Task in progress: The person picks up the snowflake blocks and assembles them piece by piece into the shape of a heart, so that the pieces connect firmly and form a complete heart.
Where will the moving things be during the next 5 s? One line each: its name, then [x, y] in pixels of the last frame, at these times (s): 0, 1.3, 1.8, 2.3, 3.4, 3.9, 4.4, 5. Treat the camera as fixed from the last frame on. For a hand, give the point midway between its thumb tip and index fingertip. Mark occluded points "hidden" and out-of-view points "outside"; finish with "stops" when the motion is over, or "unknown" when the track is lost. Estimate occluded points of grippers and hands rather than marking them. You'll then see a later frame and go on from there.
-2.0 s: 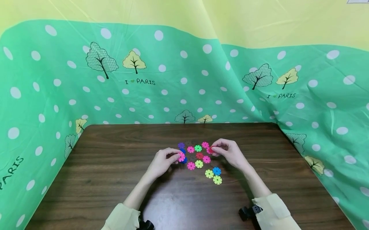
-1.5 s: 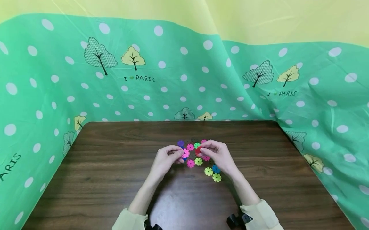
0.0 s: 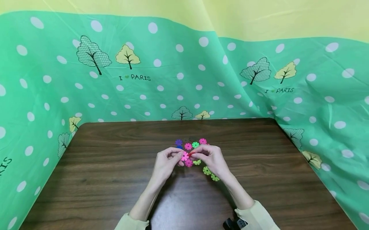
pink snowflake block: [184, 157] [181, 156] [179, 153] [176, 151] [177, 152] [180, 155] stops
red snowflake block: [190, 154] [186, 152] [185, 152] [183, 152] [184, 153] [184, 158] [183, 160] [183, 161]
brown snowflake block: [212, 159] [212, 159] [212, 159] [212, 159] [211, 154] [201, 145] [189, 147] [186, 149]
right hand: [199, 155] [206, 148] [212, 150] [218, 157] [219, 156] [208, 147] [199, 147] [196, 149]

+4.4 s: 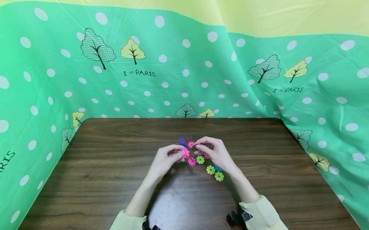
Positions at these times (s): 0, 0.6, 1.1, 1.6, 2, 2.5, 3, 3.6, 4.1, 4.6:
right hand: [203, 146] [201, 148] [200, 150] [197, 152] [197, 151] [213, 140] [220, 143] [218, 146] [220, 147] [222, 146]

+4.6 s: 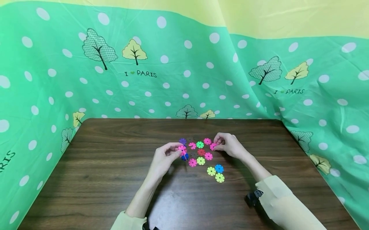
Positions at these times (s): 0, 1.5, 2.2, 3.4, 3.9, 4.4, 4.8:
pink snowflake block: [182, 150] [182, 151] [184, 150] [190, 158] [187, 167] [187, 168] [182, 165]
red snowflake block: [184, 157] [191, 151] [192, 151] [196, 153] [191, 161] [189, 161] [184, 158]
pink snowflake block: [213, 146] [202, 150] [200, 150] [200, 148] [195, 155] [191, 154] [186, 150]
left hand: [190, 150] [192, 152] [193, 152] [194, 155] [200, 156] [198, 156] [193, 152]
right hand: [223, 147] [212, 150] [210, 150] [209, 148] [203, 153] [208, 150] [220, 147]

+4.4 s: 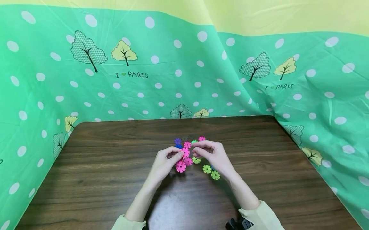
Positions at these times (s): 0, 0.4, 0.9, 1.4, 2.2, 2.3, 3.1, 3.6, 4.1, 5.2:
light blue snowflake block: [213, 168] [213, 168] [213, 168] [213, 168] [213, 160] [212, 158] [195, 145] [189, 150] [187, 149] [188, 155]
right hand: [202, 148] [213, 144] [220, 156] [222, 166] [222, 161] [221, 157] [207, 146] [201, 151] [200, 153] [197, 157]

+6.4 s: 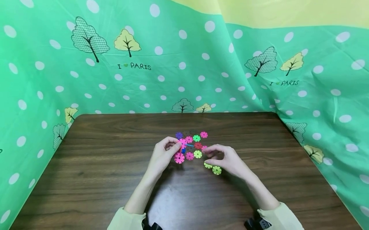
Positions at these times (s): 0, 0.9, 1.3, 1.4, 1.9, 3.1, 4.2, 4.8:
pink snowflake block: [179, 158] [178, 158] [178, 158] [178, 157] [178, 158] [181, 158] [186, 164] [192, 167]
red snowflake block: [180, 151] [180, 151] [179, 150] [179, 150] [180, 151] [183, 151] [185, 157] [186, 163]
pink snowflake block: [182, 144] [181, 144] [181, 143] [181, 143] [181, 144] [183, 144] [183, 151] [180, 159]
light blue snowflake block: [190, 145] [188, 145] [188, 145] [188, 145] [189, 145] [190, 145] [190, 148] [184, 153]
yellow snowflake block: [217, 170] [217, 170] [217, 170] [217, 170] [210, 155] [198, 145] [196, 146] [189, 146]
right hand: [213, 158] [224, 172] [225, 171] [226, 170] [219, 155] [207, 145] [206, 144] [203, 146]

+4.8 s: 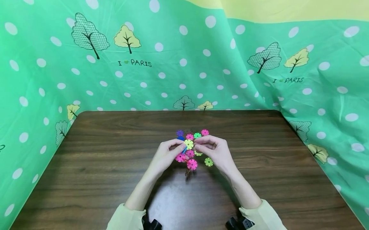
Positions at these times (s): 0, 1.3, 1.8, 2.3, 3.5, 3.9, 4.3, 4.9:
brown snowflake block: [187, 174] [185, 170] [184, 169] [184, 170] [182, 172] stops
yellow snowflake block: [209, 162] [209, 162] [208, 162] [209, 157] [199, 144] [197, 146] stops
right hand: [204, 145] [215, 162] [215, 163] [215, 158] [208, 145] stops

